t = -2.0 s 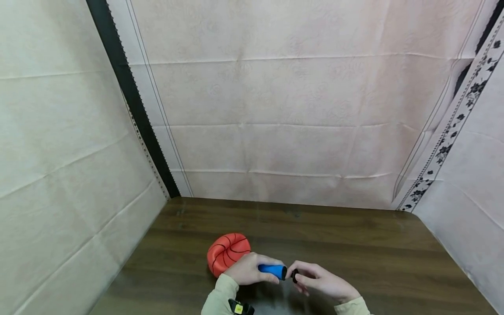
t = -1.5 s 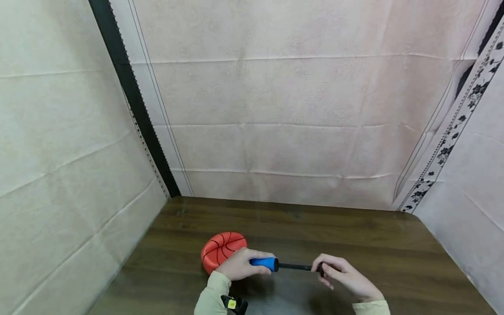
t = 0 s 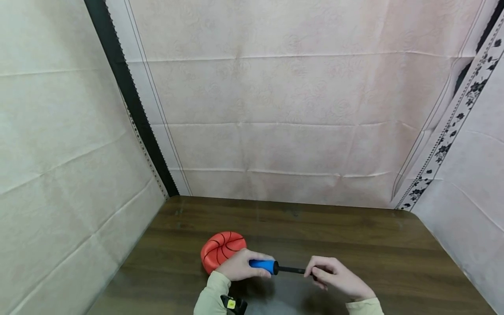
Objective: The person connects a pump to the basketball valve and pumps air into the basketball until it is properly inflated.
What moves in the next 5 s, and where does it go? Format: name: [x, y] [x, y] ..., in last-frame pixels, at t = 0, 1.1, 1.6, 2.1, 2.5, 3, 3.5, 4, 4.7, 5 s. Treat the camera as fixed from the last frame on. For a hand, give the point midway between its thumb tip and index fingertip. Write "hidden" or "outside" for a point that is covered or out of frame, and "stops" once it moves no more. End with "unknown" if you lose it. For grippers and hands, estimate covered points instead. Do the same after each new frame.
left hand: [271, 267] [277, 270] [271, 263] [276, 265] [277, 262] [272, 257] [274, 258] [276, 264] [270, 257] [275, 260]
right hand: [307, 273] [284, 273] [313, 266] [296, 270] [282, 266] [303, 268] [294, 265] [280, 270] [311, 270] [301, 260]

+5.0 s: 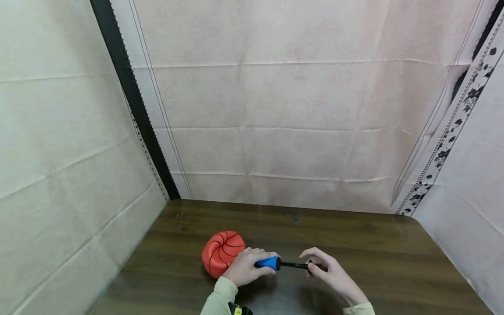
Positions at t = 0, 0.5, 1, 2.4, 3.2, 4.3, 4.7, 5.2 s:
right hand: [302, 263] [282, 269] [283, 275] [300, 273] [283, 267] [311, 266] [292, 262] [282, 266]

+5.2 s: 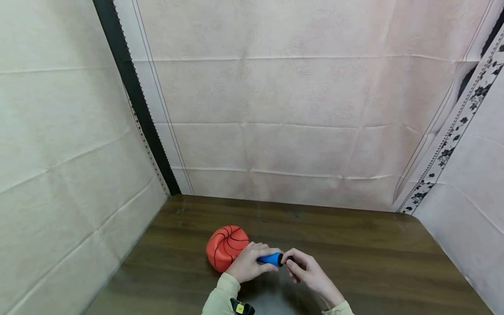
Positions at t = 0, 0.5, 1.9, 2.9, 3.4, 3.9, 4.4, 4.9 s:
blue and black hand pump: [272, 259] [269, 256] [271, 254] [266, 252] [266, 253] [264, 251] [272, 257] [273, 260]
left hand: [279, 261] [275, 257] [278, 256] [272, 253] [270, 255] [270, 252] [279, 258] [280, 262]
right hand: [283, 263] [298, 265] [283, 257] [301, 262] [303, 264] [309, 263] [290, 262] [286, 267]

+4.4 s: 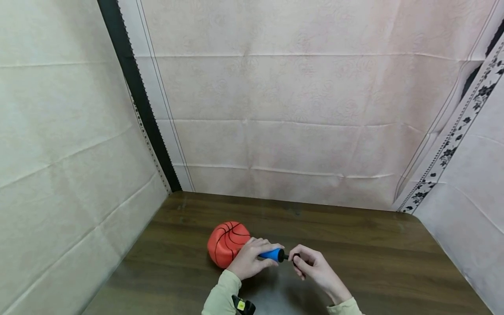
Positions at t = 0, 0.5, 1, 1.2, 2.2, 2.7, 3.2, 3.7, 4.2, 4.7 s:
right hand: [290, 259] [286, 265] [311, 264] [311, 260] [296, 261] [301, 263] [296, 260] [286, 261] [296, 265] [287, 261]

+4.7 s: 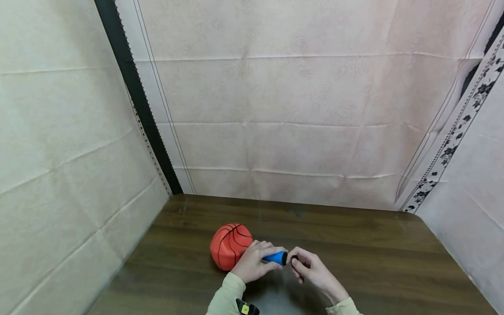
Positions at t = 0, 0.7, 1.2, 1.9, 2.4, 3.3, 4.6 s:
blue and black hand pump: [276, 257] [268, 250] [276, 258] [269, 252] [276, 258] [268, 250] [269, 254]
left hand: [283, 258] [275, 251] [283, 259] [275, 253] [283, 259] [275, 251] [275, 255]
right hand: [288, 262] [312, 258] [291, 262] [314, 264] [290, 261] [310, 261] [307, 257]

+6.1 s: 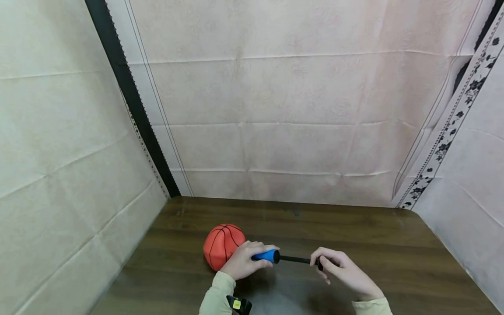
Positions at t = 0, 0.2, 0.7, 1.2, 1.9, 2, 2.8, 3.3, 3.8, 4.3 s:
blue and black hand pump: [268, 255] [269, 256] [273, 261] [273, 264] [269, 257] [270, 257] [265, 254] [273, 257] [275, 261] [271, 256]
left hand: [274, 256] [274, 256] [281, 261] [281, 265] [277, 258] [276, 258] [271, 253] [281, 257] [282, 261] [278, 257]
right hand: [312, 264] [311, 263] [287, 263] [285, 269] [311, 265] [313, 265] [314, 260] [290, 259] [288, 264] [308, 259]

